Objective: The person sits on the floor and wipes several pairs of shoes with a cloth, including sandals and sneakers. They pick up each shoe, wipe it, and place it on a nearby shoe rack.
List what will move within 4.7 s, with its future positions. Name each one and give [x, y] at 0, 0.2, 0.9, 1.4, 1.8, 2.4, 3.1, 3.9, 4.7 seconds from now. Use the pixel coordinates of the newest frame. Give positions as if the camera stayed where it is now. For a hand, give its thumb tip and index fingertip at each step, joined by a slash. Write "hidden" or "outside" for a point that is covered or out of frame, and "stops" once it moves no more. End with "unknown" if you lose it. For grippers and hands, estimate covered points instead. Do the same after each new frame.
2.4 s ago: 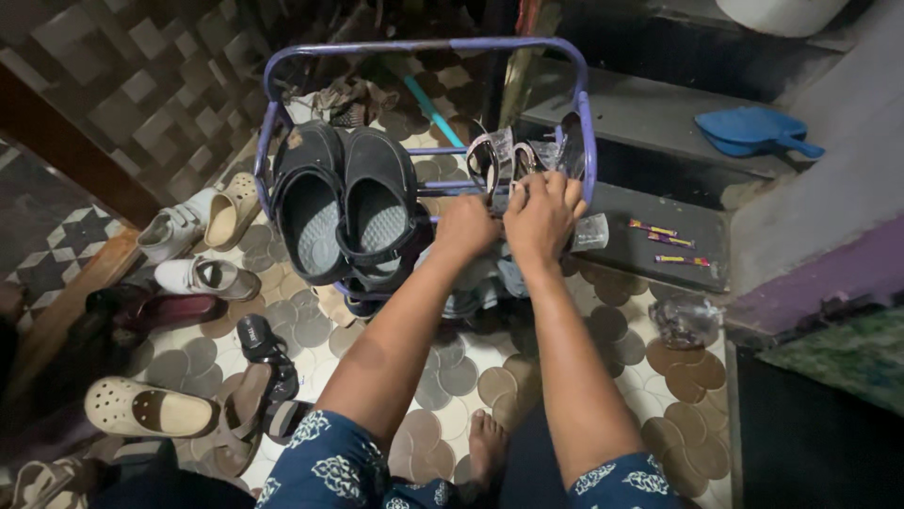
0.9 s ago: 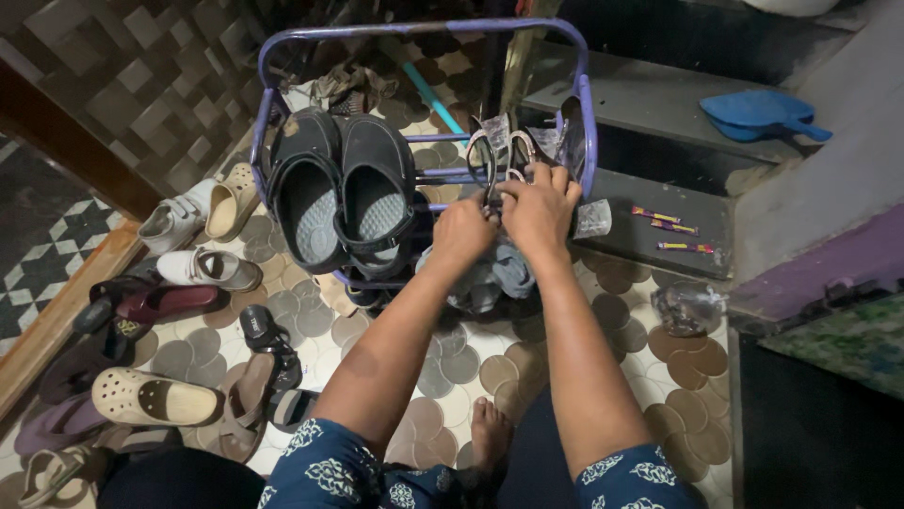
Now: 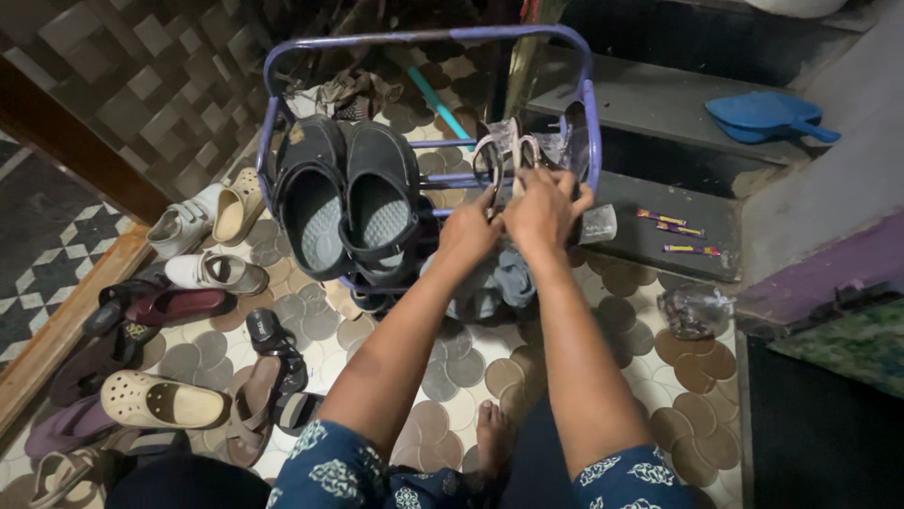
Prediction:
grey cloth: [492, 283] [494, 277] [496, 280] [415, 327] [267, 371] [168, 320] [212, 343] [215, 313] [211, 349]
pale pink bow sandal with clear heel: [342, 300] [342, 300] [342, 300] [342, 300] [342, 300] [342, 300] [342, 300] [342, 300] [313, 267]
rhinestone strap sandal with clear heel: [496, 170] [501, 162] [497, 166] [494, 191] stops
left hand: [503, 217]/[492, 183] [510, 208]/[500, 173] [504, 225]/[477, 184] [391, 254]/[388, 229] [259, 335]/[254, 309] [85, 332]/[81, 310] [153, 323]/[163, 301] [202, 340]/[191, 305] [203, 371]/[182, 349]
right hand: [518, 198]/[519, 176] [511, 192]/[516, 175] [499, 189]/[507, 170] [389, 280]/[393, 253] [300, 320]/[303, 309] [230, 332]/[223, 281] [250, 381]/[255, 335] [326, 311]/[346, 276] [352, 309]/[355, 262]

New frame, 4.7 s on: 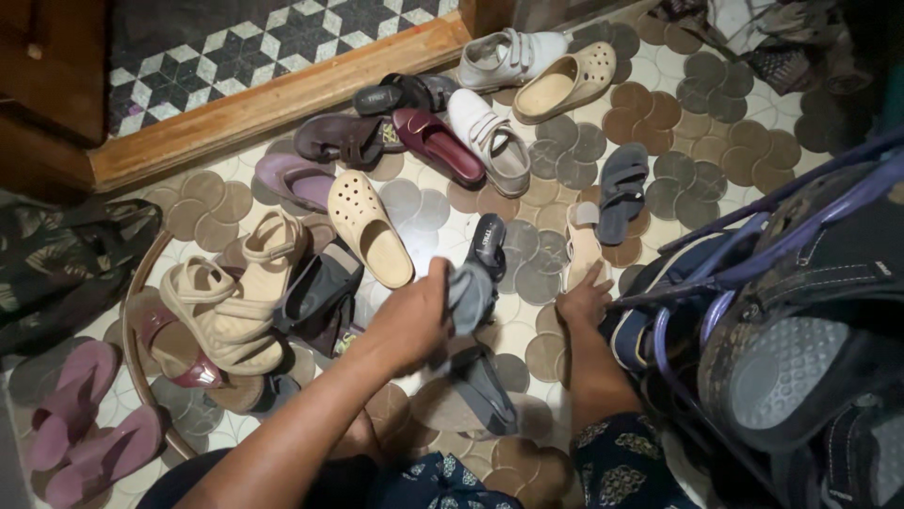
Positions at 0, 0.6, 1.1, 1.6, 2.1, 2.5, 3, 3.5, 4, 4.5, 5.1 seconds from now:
grey cloth: [468, 298] [486, 323] [519, 302] [647, 381] [682, 367] [653, 335] [668, 446] [638, 374] [727, 369] [707, 368] [717, 355]
pale pink bow sandal with clear heel: [583, 250] [577, 237] [545, 264] [606, 372] [568, 339] [685, 292] [579, 312] [514, 355] [637, 383] [623, 403] [636, 396]
left hand: [447, 314]/[445, 272] [463, 321]/[469, 294] [478, 294]/[504, 263] [619, 373]/[652, 340] [638, 328]/[651, 299] [620, 320]/[643, 282] [618, 283]/[624, 226] [619, 321]/[646, 275] [555, 367]/[565, 272] [550, 387]/[573, 323] [555, 364]/[578, 326]
right hand: [557, 294]/[603, 257] [570, 258]/[583, 260] [583, 228]/[590, 217] [752, 395]/[762, 379] [630, 427]/[854, 421] [738, 362]/[728, 311] [760, 426]/[782, 410] [632, 403]/[660, 353] [727, 392]/[727, 364] [719, 393]/[726, 356] [710, 388]/[727, 328]

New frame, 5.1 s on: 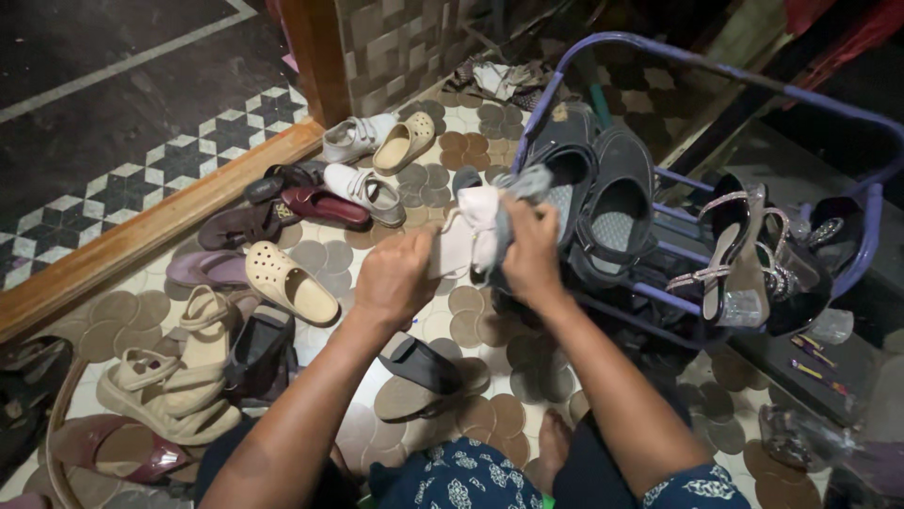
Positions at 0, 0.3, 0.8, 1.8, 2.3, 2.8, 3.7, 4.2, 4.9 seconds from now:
grey cloth: [511, 219] [489, 236] [486, 244] [536, 223] [472, 277] [462, 275] [489, 269] [470, 225] [482, 225]
pale pink bow sandal with clear heel: [463, 235] [451, 231] [446, 232] [446, 204] [458, 199] [429, 255] [419, 235] [447, 266] [425, 252]
left hand: [433, 267]/[431, 229] [424, 274]/[418, 228] [417, 270]/[413, 223] [415, 262]/[399, 214] [447, 265]/[416, 218] [410, 237]/[427, 202] [420, 229]/[419, 203] [461, 261]/[445, 218] [422, 241]/[437, 234]
right hand: [521, 243]/[504, 199] [505, 251]/[476, 225] [504, 261]/[468, 229] [573, 214]/[573, 162] [468, 224]/[497, 207] [473, 229]/[472, 219] [479, 219]/[491, 198] [460, 228]/[464, 199] [492, 207]/[500, 200]

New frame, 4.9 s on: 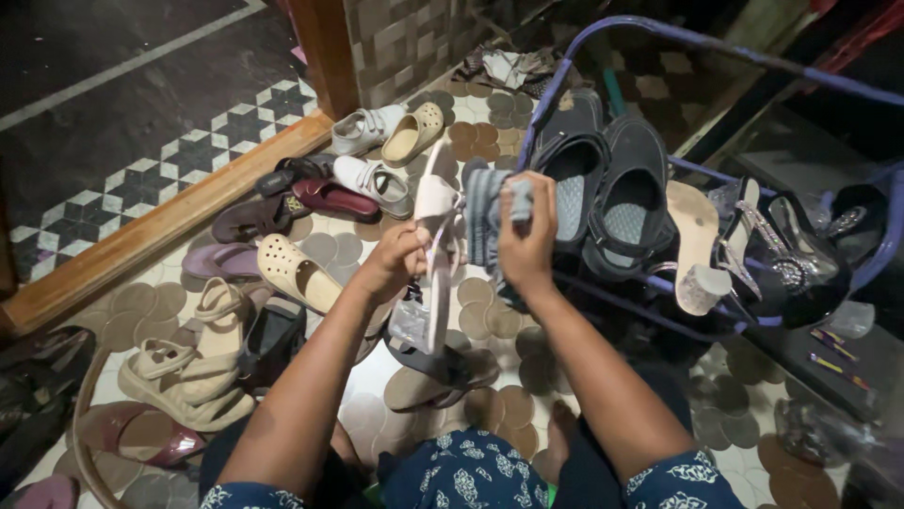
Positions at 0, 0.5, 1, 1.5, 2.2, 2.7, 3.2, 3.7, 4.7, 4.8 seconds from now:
grey cloth: [490, 219] [485, 239] [478, 249] [446, 265] [444, 240] [449, 240] [445, 239] [442, 254] [474, 213] [472, 225]
pale pink bow sandal with clear heel: [434, 247] [410, 225] [406, 217] [429, 216] [420, 200] [431, 201] [436, 198] [420, 198] [433, 249] [432, 252]
left hand: [430, 236]/[446, 229] [381, 217]/[435, 210] [391, 201]/[419, 211] [412, 210]/[428, 220] [407, 200]/[418, 198] [419, 204]/[432, 207] [423, 206]/[440, 205] [402, 202]/[413, 197] [426, 240]/[442, 236] [427, 243]/[443, 243]
right hand: [500, 200]/[508, 193] [491, 204]/[500, 193] [498, 199]/[503, 188] [459, 273]/[434, 217] [427, 253]/[438, 204] [425, 242]/[434, 195] [421, 261]/[425, 198] [433, 261]/[419, 219] [430, 232]/[479, 180] [433, 231]/[472, 192]

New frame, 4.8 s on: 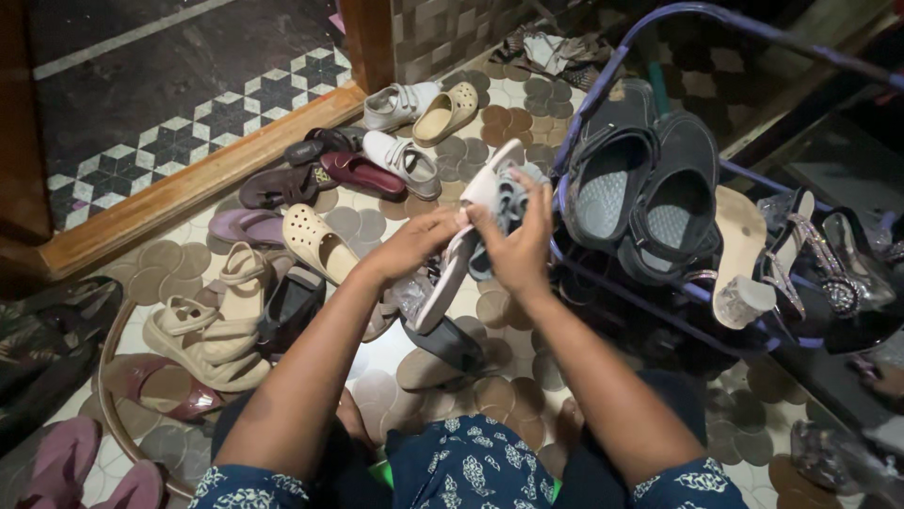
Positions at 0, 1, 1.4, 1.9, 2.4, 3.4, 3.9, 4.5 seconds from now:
grey cloth: [508, 209] [523, 228] [436, 318] [497, 246] [598, 334] [672, 324] [624, 356] [589, 372]
pale pink bow sandal with clear heel: [463, 235] [430, 194] [435, 204] [487, 196] [614, 191] [667, 161] [717, 185] [601, 215]
left hand: [459, 224]/[474, 226] [401, 185]/[438, 189] [402, 194]/[438, 199] [455, 191]/[479, 200] [582, 179]/[613, 185] [643, 152]/[657, 139] [659, 225]/[665, 219] [578, 162]/[624, 170]
right hand: [468, 212]/[512, 174] [549, 184]/[555, 180] [442, 252]/[442, 237] [481, 235]/[485, 221] [605, 286]/[608, 264] [657, 269]/[667, 253] [697, 291]/[655, 251] [597, 324]/[555, 289]

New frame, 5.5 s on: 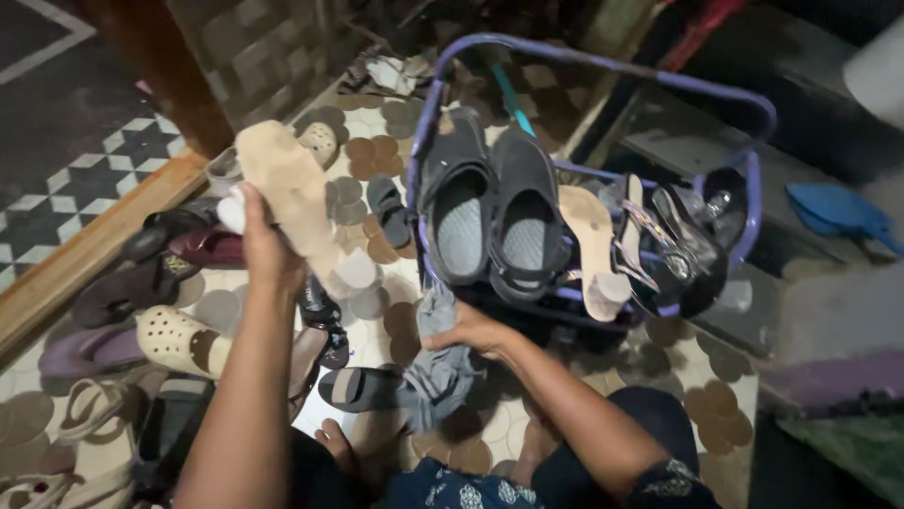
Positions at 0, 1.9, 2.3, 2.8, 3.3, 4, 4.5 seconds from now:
grey cloth: [439, 368] hidden [439, 376] [438, 364] [676, 245] [533, 236] [437, 273]
pale pink bow sandal with clear heel: [301, 205] [295, 222] [297, 204] [302, 177] [361, 208] [314, 257] [352, 223]
left hand: [242, 185]/[280, 161] [247, 209]/[271, 195] [239, 202]/[267, 183] [228, 190]/[265, 146] [284, 207]/[339, 170] [238, 245]/[271, 207] [322, 235]/[347, 210]

